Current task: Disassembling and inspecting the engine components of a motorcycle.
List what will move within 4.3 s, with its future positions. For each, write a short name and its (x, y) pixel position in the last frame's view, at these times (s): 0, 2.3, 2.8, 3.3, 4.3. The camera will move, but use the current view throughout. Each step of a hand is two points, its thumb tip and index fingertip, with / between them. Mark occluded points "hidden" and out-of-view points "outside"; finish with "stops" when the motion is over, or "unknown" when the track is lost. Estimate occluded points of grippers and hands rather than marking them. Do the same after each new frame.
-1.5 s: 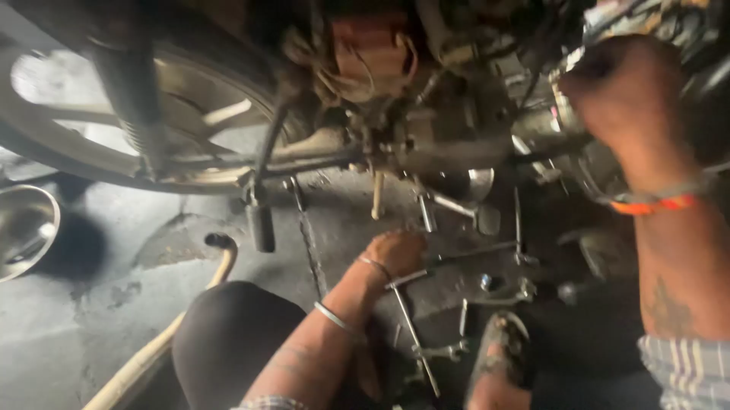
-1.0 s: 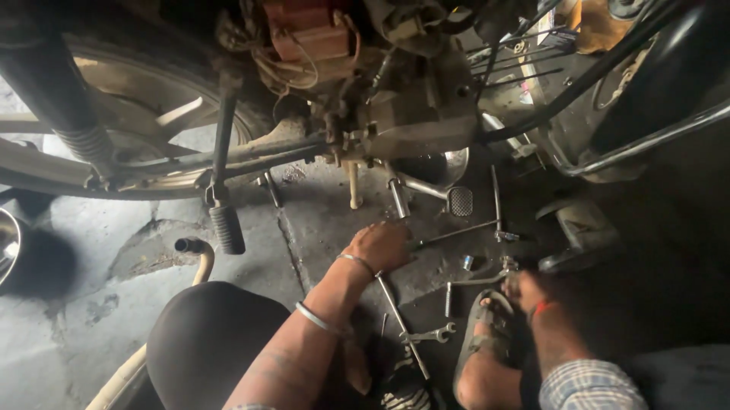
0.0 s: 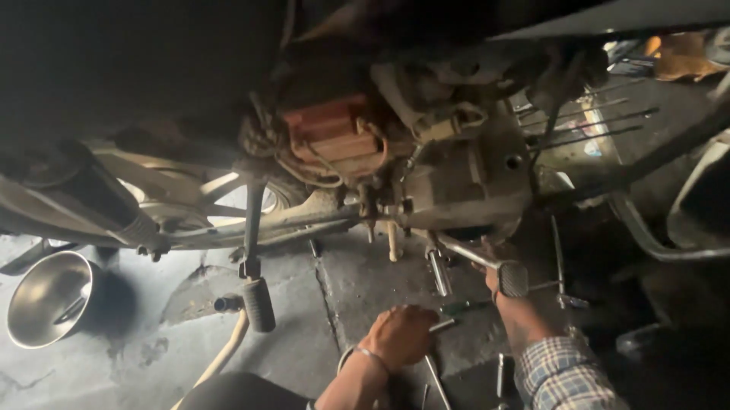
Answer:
small steel spanner: hidden hidden hidden outside (270, 388)
round steel pan with dark interior: (461, 237) (444, 255) stops
right hand: (487, 238)/(483, 243) outside outside/(502, 377) (521, 390)/(508, 346) (554, 376)/(563, 339)

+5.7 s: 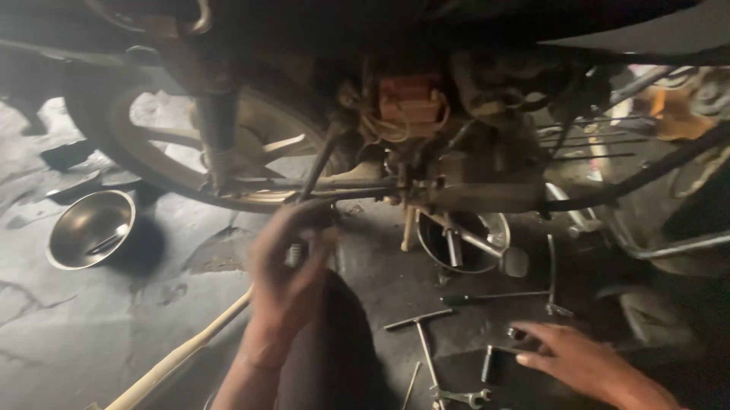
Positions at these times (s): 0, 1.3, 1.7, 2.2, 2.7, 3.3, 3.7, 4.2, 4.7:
left hand: (337, 234)/(330, 205) (440, 176)/(434, 176) (439, 185)/(439, 186) (444, 177)/(434, 179) (446, 180)/(436, 167) (447, 184)/(440, 159) (447, 179)/(441, 164) (451, 182)/(437, 177) (450, 186)/(437, 177)
right hand: (523, 359)/(522, 328) (572, 324)/(558, 306) (549, 361)/(545, 346) (540, 356)/(529, 346) (537, 372)/(528, 361) (528, 368)/(520, 344) (532, 369)/(525, 351) stops

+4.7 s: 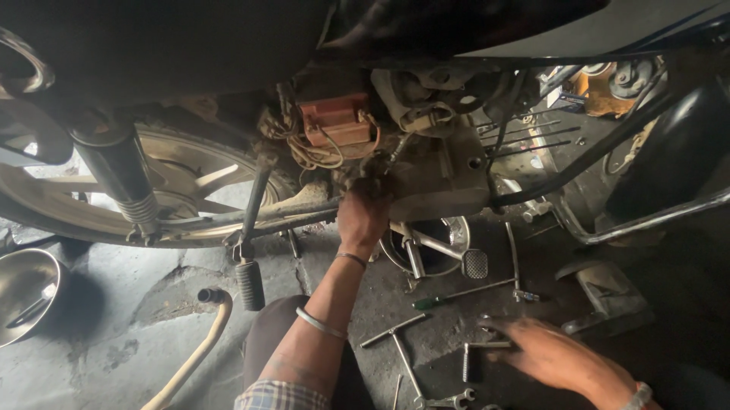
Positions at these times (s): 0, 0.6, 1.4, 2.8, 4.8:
left hand: (389, 193)/(376, 185) (392, 189)/(379, 184) (391, 179)/(388, 158) (401, 186)/(390, 159) (398, 155)/(391, 142)
right hand: (497, 360)/(490, 338) (468, 362)/(455, 321) (465, 364)/(456, 324) unknown

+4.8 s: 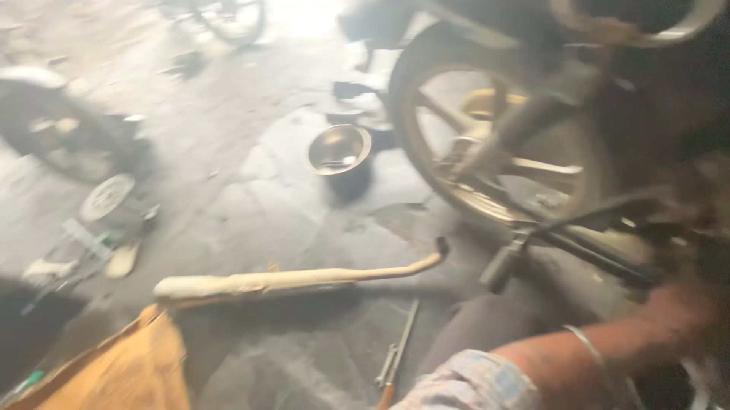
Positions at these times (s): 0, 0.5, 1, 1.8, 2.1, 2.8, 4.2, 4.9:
left hand: (705, 295)/(709, 276) (692, 278)/(682, 285) (708, 314)/(699, 312) (727, 300)/outside (685, 303)/(672, 297) (699, 300)/(680, 293) (693, 305)/(694, 293) (699, 308)/(699, 297)

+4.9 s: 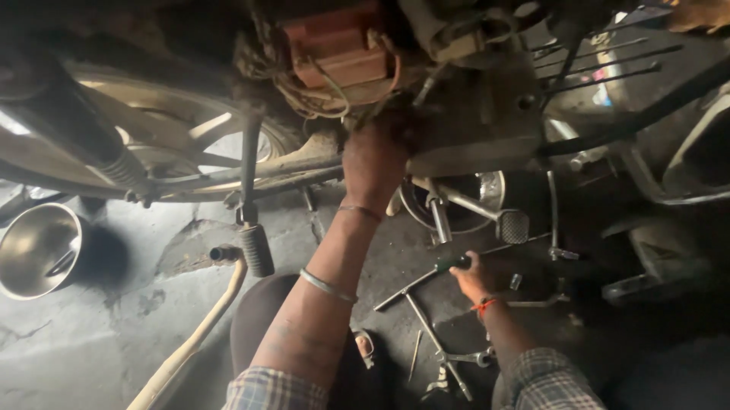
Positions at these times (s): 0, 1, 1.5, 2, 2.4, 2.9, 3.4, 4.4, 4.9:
green-handled screwdriver: (490, 251) (483, 262) (605, 281) (695, 222) (564, 266) (555, 236) (530, 218) (486, 241) (470, 330)
left hand: (413, 127)/(409, 116) (412, 128)/(396, 127) (410, 127)/(402, 126) (410, 128)/(400, 118) (422, 128)/(407, 112) (418, 127)/(407, 108) (416, 128)/(411, 108) (414, 132)/(404, 119) (407, 150)/(399, 136)
right hand: (450, 267)/(469, 250) (456, 265)/(465, 264) (626, 302)/(622, 261) (708, 289)/(720, 250) (545, 284)/(542, 281) (541, 275)/(526, 273) (539, 243)/(518, 233) (478, 274)/(473, 265) (484, 332)/(487, 322)

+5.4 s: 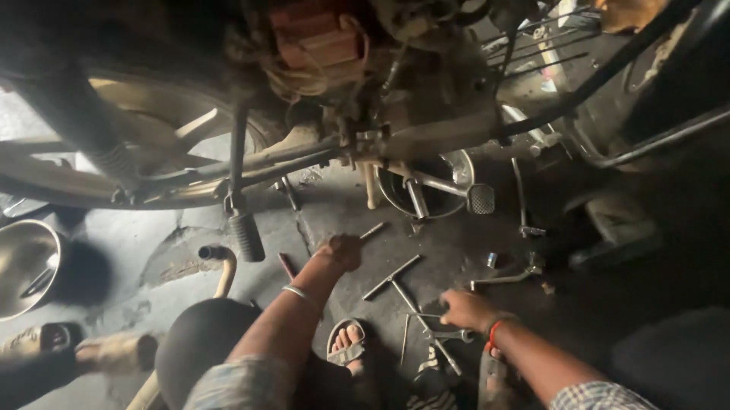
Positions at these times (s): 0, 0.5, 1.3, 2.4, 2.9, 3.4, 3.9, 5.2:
green-handled screwdriver: (445, 317) (441, 309) (442, 315) (452, 346) stops
red-handled T socket wrench: (339, 249) (340, 252) (376, 284) (414, 216) (406, 213) (406, 204) (407, 200) (397, 201)
left hand: (355, 254)/(359, 248) (336, 274)/(328, 258) (367, 284)/(369, 285) (427, 202)/(422, 196) (433, 240)/(426, 239) (440, 257)/(431, 271) (436, 261)/(455, 262) (435, 216)/(437, 214)
right hand: (443, 319)/(442, 301) (436, 325)/(438, 311) (436, 327)/(438, 316) (469, 287)/(457, 269) (517, 232)/(496, 265) (504, 232)/(487, 272) (383, 258)/(397, 275) (385, 384)/(395, 362)

